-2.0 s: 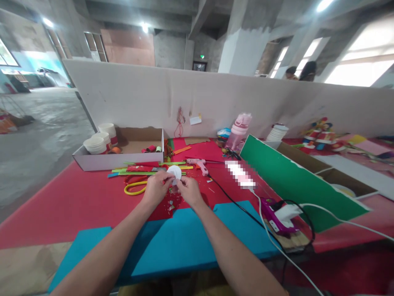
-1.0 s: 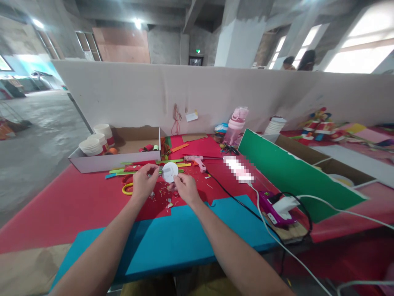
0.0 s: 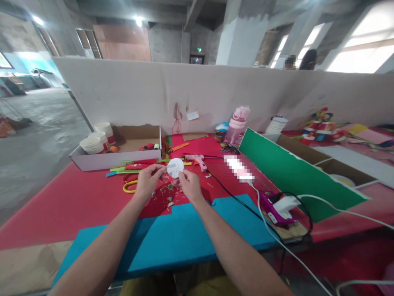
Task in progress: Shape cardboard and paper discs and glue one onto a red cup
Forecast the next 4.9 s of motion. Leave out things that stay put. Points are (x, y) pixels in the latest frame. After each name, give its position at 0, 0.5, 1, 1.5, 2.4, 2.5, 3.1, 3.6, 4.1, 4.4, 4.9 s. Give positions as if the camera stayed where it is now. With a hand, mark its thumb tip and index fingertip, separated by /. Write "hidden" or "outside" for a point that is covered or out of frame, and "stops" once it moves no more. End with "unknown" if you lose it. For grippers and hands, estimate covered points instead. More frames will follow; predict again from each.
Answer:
left hand: (165, 169)/(167, 170) (170, 173)/(171, 173) (170, 175)/(172, 177) (169, 176)/(171, 178) (169, 175)/(170, 175) (170, 175)/(170, 175) (170, 174)/(171, 174) (169, 175)/(171, 176) (170, 178)/(171, 181) (172, 178)/(172, 181) (173, 176)/(173, 178)
right hand: (180, 172)/(175, 179) (177, 173)/(174, 182) (174, 176)/(174, 184) (174, 175)/(176, 185) (174, 174)/(176, 185) (174, 174)/(176, 185) (175, 175)/(176, 185) (174, 176)/(174, 185) (173, 174)/(173, 188) (175, 174)/(173, 186) (176, 174)/(171, 185)

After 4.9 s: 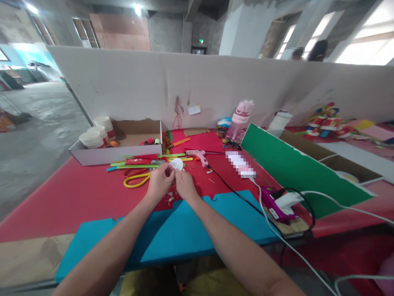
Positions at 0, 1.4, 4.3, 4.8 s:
white paper disc: (177, 164) (177, 159) (165, 133) (166, 125)
scissors with red and yellow handles: (136, 177) (136, 177) (153, 138) (149, 131)
pile of paper scraps: (171, 195) (171, 195) (148, 197) (148, 185)
left hand: (174, 171)/(174, 173) (155, 158)/(156, 156) (159, 185)/(169, 182) unknown
right hand: (177, 169)/(172, 180) (179, 164)/(172, 170) (166, 132)/(163, 137) (168, 127)/(163, 131)

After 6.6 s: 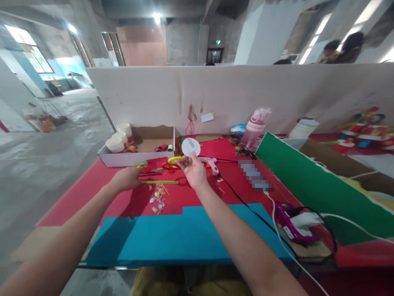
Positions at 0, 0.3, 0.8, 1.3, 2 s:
white paper disc: (191, 148) (193, 157) (201, 159) (202, 161) (203, 163)
scissors with red and yellow handles: (176, 163) (179, 175) (189, 181) (191, 184) (191, 185)
long green paper strip: (158, 182) (157, 177) (160, 167) stops
left hand: (144, 178)/(146, 173) (145, 173)/(145, 174) (151, 172)/(152, 173) (162, 165)/(164, 161) (85, 184)/(92, 178)
right hand: (193, 151)/(189, 156) (195, 161)/(191, 164) (203, 162)/(197, 168) (204, 163)/(197, 169) (206, 164)/(199, 170)

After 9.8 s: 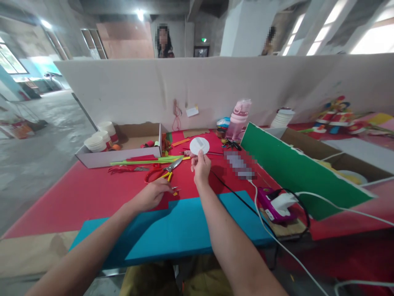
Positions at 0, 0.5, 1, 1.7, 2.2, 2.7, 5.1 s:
white paper disc: (199, 146) (199, 146) (207, 145) (207, 145) (199, 146) (199, 148) (182, 153)
scissors with red and yellow handles: (163, 173) (163, 173) (163, 173) (128, 176) (123, 180) stops
long green paper strip: (140, 163) (140, 163) (140, 163) (140, 163) (132, 172) (136, 179) (141, 180)
left hand: (165, 191)/(178, 193) (133, 221)/(145, 199) (122, 189)/(125, 182) (124, 179)/(128, 173) (189, 176)/(190, 164) (164, 191)/(169, 190) (138, 184)/(149, 183)
right hand: (202, 148)/(192, 156) (202, 148)/(192, 155) (209, 148)/(199, 155) (209, 148)/(200, 155) (201, 150)/(192, 157) (201, 151)/(191, 157) (184, 155)/(179, 164)

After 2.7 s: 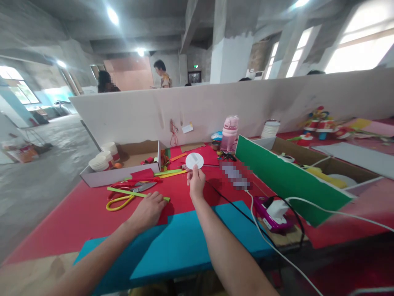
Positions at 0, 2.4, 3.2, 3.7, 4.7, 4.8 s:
white paper disc: (195, 162) (180, 167) (171, 172) (172, 171) (159, 180) (158, 180)
long green paper strip: (137, 194) (141, 195) (136, 197) (135, 195) (122, 180) (122, 180)
left hand: (164, 205)/(169, 204) (139, 199)/(149, 198) (154, 197)/(154, 187) (143, 192)/(147, 188) (157, 180)/(160, 181) (156, 179)/(160, 180)
right hand: (196, 165)/(188, 171) (181, 169)/(177, 178) (172, 174)/(171, 183) (173, 174)/(172, 182) (161, 185)/(163, 190) (160, 187)/(163, 189)

